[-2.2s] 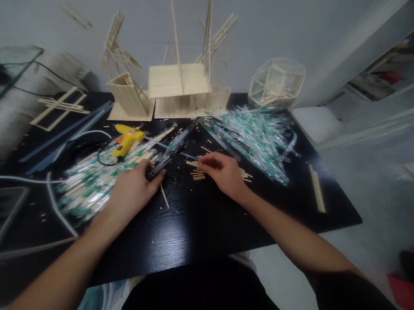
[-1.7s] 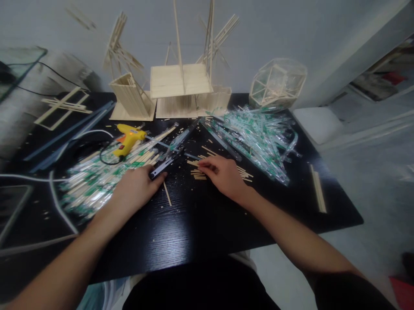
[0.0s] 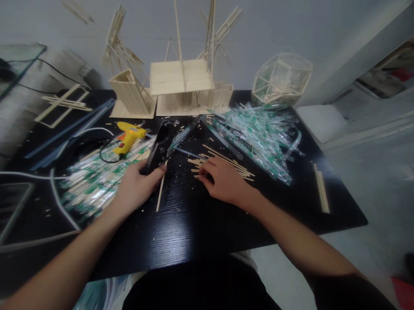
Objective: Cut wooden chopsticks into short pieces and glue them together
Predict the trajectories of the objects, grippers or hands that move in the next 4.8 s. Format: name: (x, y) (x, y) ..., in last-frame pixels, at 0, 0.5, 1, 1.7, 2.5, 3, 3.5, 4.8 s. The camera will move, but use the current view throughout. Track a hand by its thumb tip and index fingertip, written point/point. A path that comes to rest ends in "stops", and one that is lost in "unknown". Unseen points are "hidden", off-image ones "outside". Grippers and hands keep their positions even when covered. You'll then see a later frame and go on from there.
black pipe cutter: (158, 150) (151, 144) (155, 147) (162, 149) (175, 166) stops
wooden chopstick: (162, 187) (160, 184) (169, 184) (191, 177) (198, 188) (201, 187) stops
left hand: (168, 168)/(159, 174) (165, 164)/(156, 174) (167, 163)/(163, 178) (172, 165)/(164, 183) (165, 175)/(163, 161) (165, 176)/(163, 164) (161, 178)/(162, 169) (163, 178)/(161, 170)
right hand: (201, 177)/(201, 177) (198, 174)/(198, 175) (184, 193)/(179, 184) (192, 172)/(192, 174) (191, 175)/(191, 175) (193, 173)/(193, 179) (191, 175)/(191, 181) (193, 175)/(190, 180)

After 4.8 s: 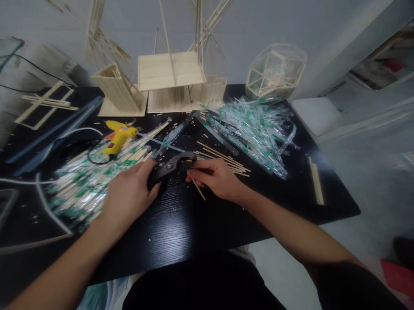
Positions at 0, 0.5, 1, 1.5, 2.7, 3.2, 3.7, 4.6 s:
black pipe cutter: (170, 166) (170, 167) (162, 156) (147, 151) (157, 153) (182, 182) stops
wooden chopstick: (198, 188) (199, 187) (187, 184) (180, 163) (173, 189) (182, 168) (183, 167) (181, 162)
left hand: (156, 178)/(154, 169) (158, 178)/(155, 169) (175, 173)/(172, 183) (169, 174)/(166, 172) (176, 172)/(169, 172) (185, 198)/(187, 171) (185, 197)/(188, 174) (182, 195)/(184, 174)
right hand: (186, 174)/(184, 178) (186, 173)/(185, 179) (186, 172)/(185, 160) (188, 166)/(194, 157) (178, 210)/(176, 193) (181, 189)/(183, 177) (182, 191)/(184, 176) (180, 195)/(185, 172)

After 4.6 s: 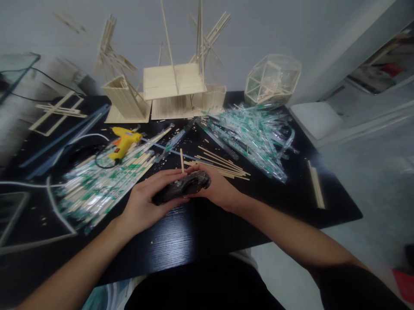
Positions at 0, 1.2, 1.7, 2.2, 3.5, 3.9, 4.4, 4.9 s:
black pipe cutter: (182, 186) (171, 168) (177, 172) (177, 172) (170, 170) (170, 173) (174, 181) (168, 170)
wooden chopstick: (182, 166) (193, 155) (191, 155) (190, 156) (181, 151) (183, 154) (193, 166) (197, 160)
left hand: (184, 198)/(186, 177) (165, 177)/(162, 161) (165, 182)/(161, 176) (158, 185)/(162, 180) (171, 176)/(154, 178) (172, 176)/(155, 187) (180, 184)/(161, 191) (170, 172)/(150, 188)
right hand: (182, 197)/(187, 176) (198, 166)/(206, 150) (200, 166)/(204, 151) (200, 168)/(204, 156) (186, 176)/(191, 170) (188, 175)/(192, 171) (191, 171)/(188, 173) (193, 163)/(193, 166)

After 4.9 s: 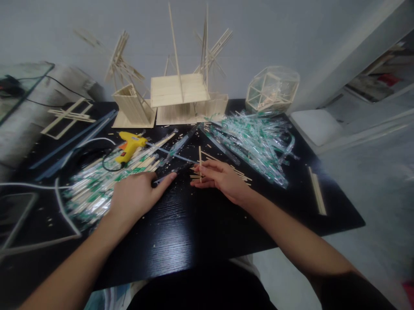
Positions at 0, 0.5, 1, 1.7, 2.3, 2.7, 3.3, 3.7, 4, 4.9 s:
black pipe cutter: (172, 174) (173, 170) (173, 171) (174, 170) (174, 170) (164, 165) (161, 165) (155, 161) (160, 163) (169, 173)
wooden chopstick: (201, 164) (204, 160) (207, 156) (216, 152) (205, 157) (195, 165) (184, 185) (183, 182) (183, 183) (183, 201)
left hand: (174, 176)/(153, 191) (172, 173)/(161, 191) (173, 174)/(162, 191) (173, 173)/(163, 190) (173, 174)/(163, 190) (169, 171)/(159, 184) (177, 179)/(172, 183) (170, 172)/(166, 177) (172, 174)/(167, 179) (178, 181)/(172, 187)
right hand: (197, 168)/(197, 171) (196, 171)/(200, 170) (201, 161)/(201, 168) (212, 156)/(210, 155) (203, 163)/(202, 159) (196, 173)/(195, 170) (190, 189)/(186, 186) (211, 182)/(202, 174) (210, 179)/(201, 177) (183, 207)/(183, 205)

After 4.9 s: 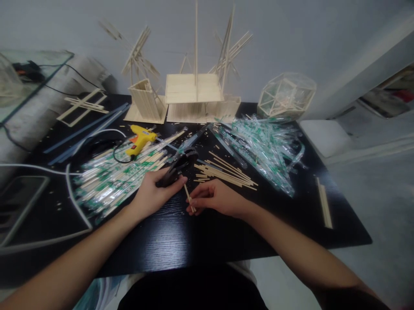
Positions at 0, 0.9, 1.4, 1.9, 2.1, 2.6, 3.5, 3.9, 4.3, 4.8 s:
black pipe cutter: (177, 169) (197, 195) (198, 197) (199, 197) (190, 191) (176, 167) (184, 175) (183, 174) (182, 174) (178, 175)
wooden chopstick: (189, 198) (195, 175) (195, 176) (194, 175) (198, 170) (202, 165) (200, 165) (199, 165) (199, 165) (196, 163)
left hand: (185, 179)/(178, 183) (188, 195)/(200, 181) (188, 196)/(197, 179) (185, 197)/(195, 183) (176, 189)/(185, 177) (168, 176)/(166, 163) (172, 184)/(168, 181) (168, 185)/(168, 182) (169, 183)/(166, 182) (184, 180)/(165, 181)
right hand: (189, 204)/(188, 203) (192, 191)/(194, 186) (193, 189)/(193, 176) (193, 189)/(193, 172) (196, 182)/(200, 164) (206, 174)/(217, 145) (207, 176)/(210, 152) (205, 176)/(207, 155) (204, 176)/(205, 158) (205, 175)/(203, 176)

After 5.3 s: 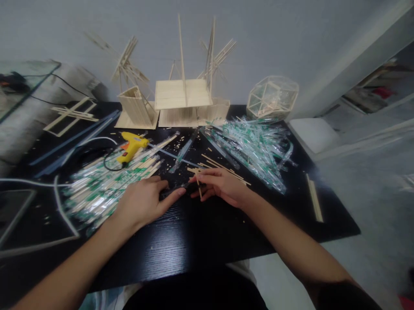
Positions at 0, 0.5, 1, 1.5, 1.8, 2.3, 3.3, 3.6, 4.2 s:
black pipe cutter: (176, 186) (175, 179) (178, 154) (185, 156) (173, 153) (156, 153) (150, 110) (237, 88) (204, 118)
wooden chopstick: (199, 189) (199, 171) (200, 175) (198, 180) (183, 176) (166, 176) (192, 196) stops
left hand: (181, 189)/(162, 198) (177, 181)/(159, 191) (186, 164)/(177, 177) (196, 172)/(194, 174) (183, 168)/(178, 172) (170, 166)/(157, 179) (163, 107)/(181, 140) (252, 97)/(262, 140) (208, 143)/(210, 170)
right hand: (195, 177)/(191, 181) (194, 166)/(195, 172) (198, 169)/(197, 177) (194, 176)/(196, 184) (197, 176)/(196, 181) (196, 185)/(196, 183) (159, 275)/(157, 223) outside (145, 278)/(140, 231)

